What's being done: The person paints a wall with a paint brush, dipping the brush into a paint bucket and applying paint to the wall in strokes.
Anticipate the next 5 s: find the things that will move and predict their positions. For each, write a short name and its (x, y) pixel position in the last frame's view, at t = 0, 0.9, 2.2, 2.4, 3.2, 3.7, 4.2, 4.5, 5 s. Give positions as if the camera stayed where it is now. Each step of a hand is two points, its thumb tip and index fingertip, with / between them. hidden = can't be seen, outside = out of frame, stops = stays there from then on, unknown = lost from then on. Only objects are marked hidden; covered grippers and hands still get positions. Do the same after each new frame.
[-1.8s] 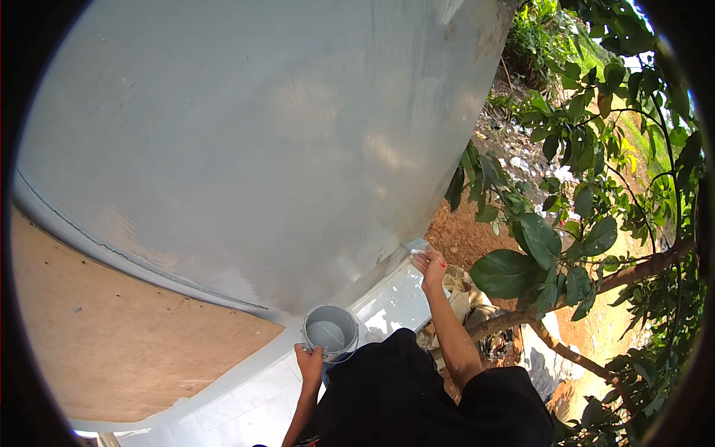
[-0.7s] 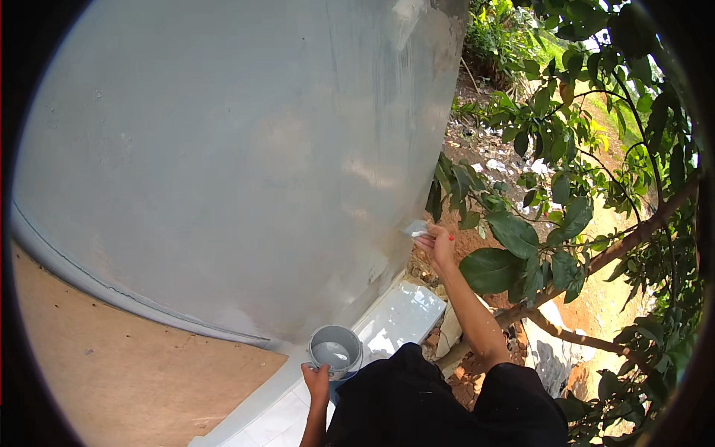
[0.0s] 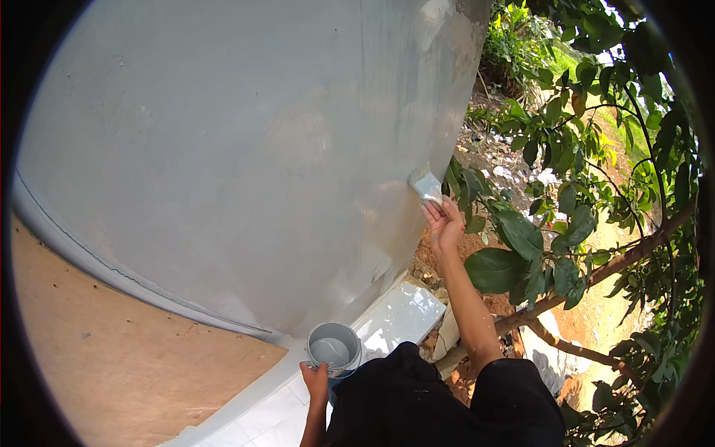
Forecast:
paint brush with red-tipped wooden handle: (431, 192) (448, 96) (428, 198) (445, 77) (399, 226) (404, 205) (385, 285) (390, 294) (380, 287)
small gray paint bucket: (333, 349) (331, 346) (331, 348) (331, 348) (331, 354) (328, 359) (321, 384) stops
left hand: (325, 363)/(314, 363) (323, 360)/(312, 359) (321, 365)/(311, 363) (321, 364)/(310, 363) (320, 370)/(310, 370) (316, 376)/(307, 373) (308, 400)/(300, 394) (310, 397)/(304, 390) (310, 392)/(304, 386)
right hand: (448, 201)/(442, 192) (470, 115)/(463, 105) (445, 199)/(440, 192) (469, 113)/(460, 99) (413, 239)/(410, 231) (420, 222)/(413, 213) (394, 291)/(391, 285) (392, 296)/(392, 294) (385, 293)/(385, 289)

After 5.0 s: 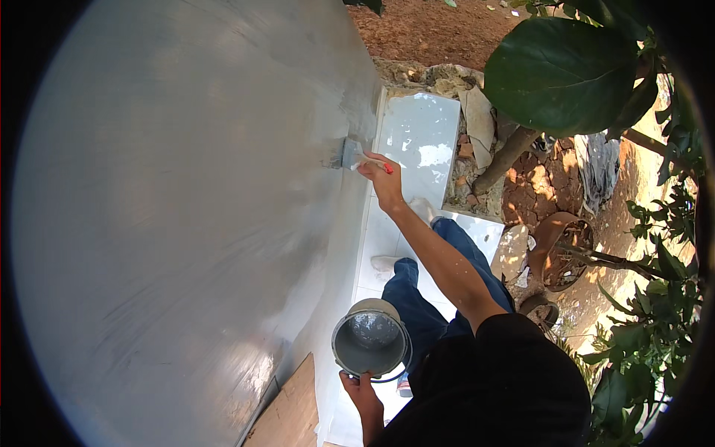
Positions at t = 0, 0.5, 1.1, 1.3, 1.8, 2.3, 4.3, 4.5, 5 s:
paint brush with red-tipped wooden handle: (360, 158) (355, 167) (376, 166) (347, 164) (377, 161) (372, 148) hidden hidden (375, 110)
small gray paint bucket: (371, 340) (373, 340) (377, 334) (373, 338) (371, 338) (374, 339) (374, 326) (373, 340) (384, 371)
left hand: (367, 369)/(358, 365) (371, 370)/(359, 363) (373, 366)/(363, 360) (373, 369)/(362, 363) (369, 368)/(359, 362) (372, 371)/(362, 365) (389, 347)/(381, 347) (390, 359)/(386, 361) (401, 391)/(394, 394)
right hand: (370, 163)/(368, 154) (369, 171)/(361, 158) (383, 168)/(378, 159) (361, 170)/(352, 158) (389, 164)/(384, 158) (388, 156)/(379, 144) unknown

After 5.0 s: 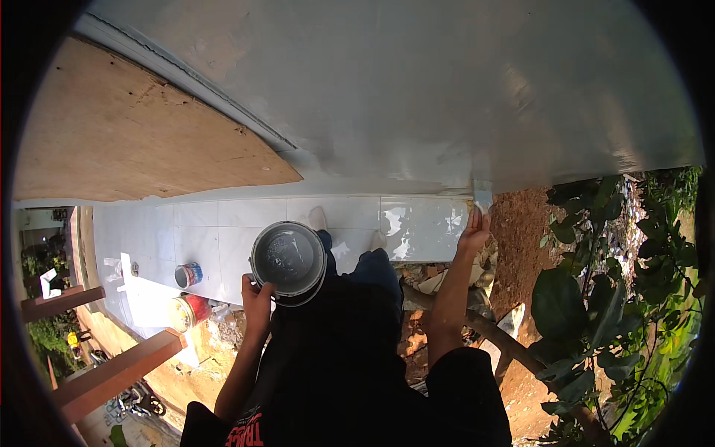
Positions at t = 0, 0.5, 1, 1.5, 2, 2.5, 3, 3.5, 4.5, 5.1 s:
paint brush with red-tipped wooden handle: (483, 202) (445, 198) (441, 209) (435, 200) (425, 206) (428, 198) (428, 207) (424, 198) (413, 238) (422, 221)
small gray paint bucket: (288, 259) (288, 270) (293, 273) (295, 273) (295, 266) (292, 260) (289, 255) (294, 250) (385, 236) (412, 226)
left hand: (272, 284)/(264, 278) (271, 295)/(263, 286) (274, 292)/(266, 283) (274, 295)/(268, 286) (273, 287)/(266, 276) (270, 279)/(263, 271) (266, 273)/(261, 265) (269, 264)/(264, 255) (357, 241)/(347, 223) (385, 232)/(378, 208)
right hand: (487, 218)/(484, 210) (451, 209)/(449, 203) (444, 217)/(443, 211) (439, 211)/(439, 206) (430, 216)/(428, 210) (430, 213)/(431, 206) (429, 218)/(430, 212) (425, 207)/(427, 202) (415, 244)/(419, 236) (428, 231)/(435, 229)

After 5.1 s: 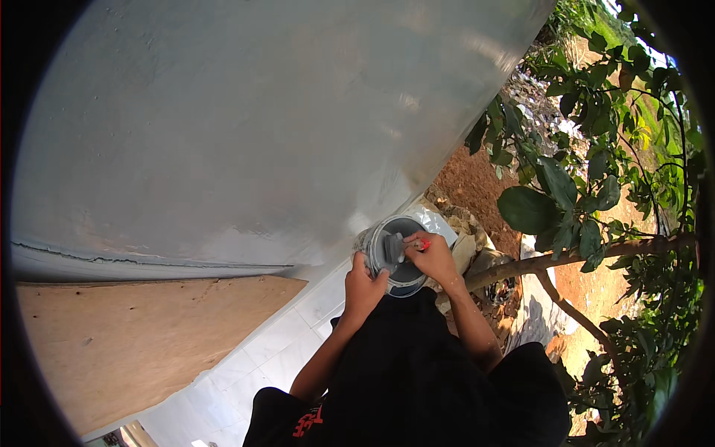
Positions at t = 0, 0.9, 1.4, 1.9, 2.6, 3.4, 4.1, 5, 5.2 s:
paint brush with red-tipped wooden handle: (401, 246) (439, 216) (474, 193) (551, 98) outside (609, 4) (579, 42) hidden hidden
small gray paint bucket: (398, 254) (432, 222) (439, 209) (432, 215) (420, 225) (415, 227) (414, 225) (435, 213) (435, 216)
left hand: (385, 271)/(369, 261) (414, 233)/(401, 229) (419, 221)/(410, 216) (414, 225)/(404, 222) (403, 236)/(393, 233) (397, 237)/(385, 235) (397, 235)/(386, 232) (417, 224)/(408, 222) (419, 230)/(410, 227)
right hand: (409, 249)/(412, 243) (450, 222)/(444, 217) (491, 192)/(485, 188) (568, 108)/(563, 102) outside (623, 23)/(618, 14) (587, 63)/(589, 42) unknown

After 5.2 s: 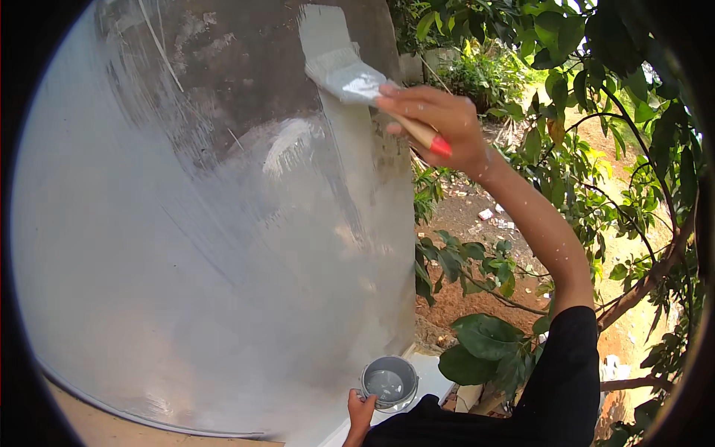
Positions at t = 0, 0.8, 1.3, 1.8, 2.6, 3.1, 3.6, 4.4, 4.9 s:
paint brush with red-tipped wooden handle: (377, 94) (396, 12) (391, 261) (359, 87) (409, 135) (413, 275) (406, 33) (341, 130) (353, 29)
small gray paint bucket: (389, 382) (382, 391) (381, 399) (386, 389) (392, 386) stops
left hand: (375, 396)/(366, 396) (369, 404)/(359, 404) (367, 410)/(356, 409) (371, 401)/(360, 400) (376, 398)/(365, 397) stops
right hand: (396, 130)/(386, 102) (420, 46)/(404, 17) (416, 273)/(398, 264) (383, 125)/(370, 102) (437, 161)/(417, 141) (444, 293)/(423, 286) (428, 71)/(411, 49) (377, 143)/(348, 129) (387, 54)/(362, 38)

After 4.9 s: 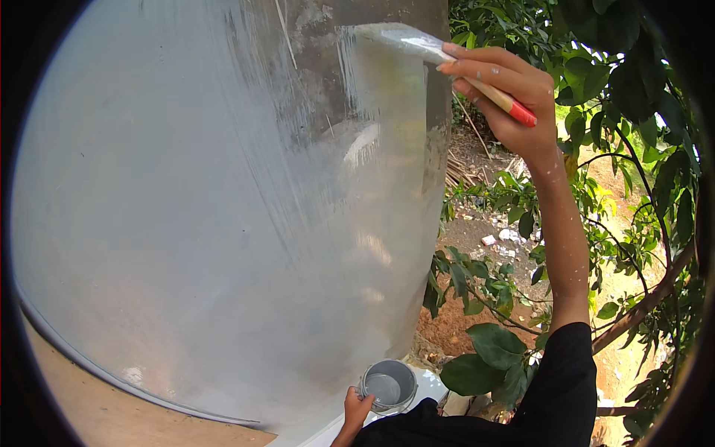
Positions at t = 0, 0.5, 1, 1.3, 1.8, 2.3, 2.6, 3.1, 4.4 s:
paint brush with red-tipped wooden handle: (441, 57) (427, 83) (434, 69) (425, 110) (398, 31) (366, 128) (359, 163) (339, 206) (316, 56)
small gray paint bucket: (388, 386) (387, 387) (384, 388) (385, 391) (386, 390) (389, 391) (387, 392) (388, 393) (372, 400)
left hand: (373, 396)/(363, 396) (370, 396)/(361, 396) (369, 399)/(360, 398) (369, 400)/(359, 400) (370, 401)/(361, 400) (373, 400)/(363, 402) (374, 402)/(363, 403) (374, 403)/(363, 406) (358, 411)/(348, 412)
right hand: (462, 84)/(450, 67) (445, 110)/(434, 97) (454, 96)/(440, 81) (452, 137)/(435, 121) (420, 78)/(402, 64) (407, 154)/(389, 145) (391, 160)/(368, 153) (379, 245)/(358, 237) (341, 84)/(311, 49)

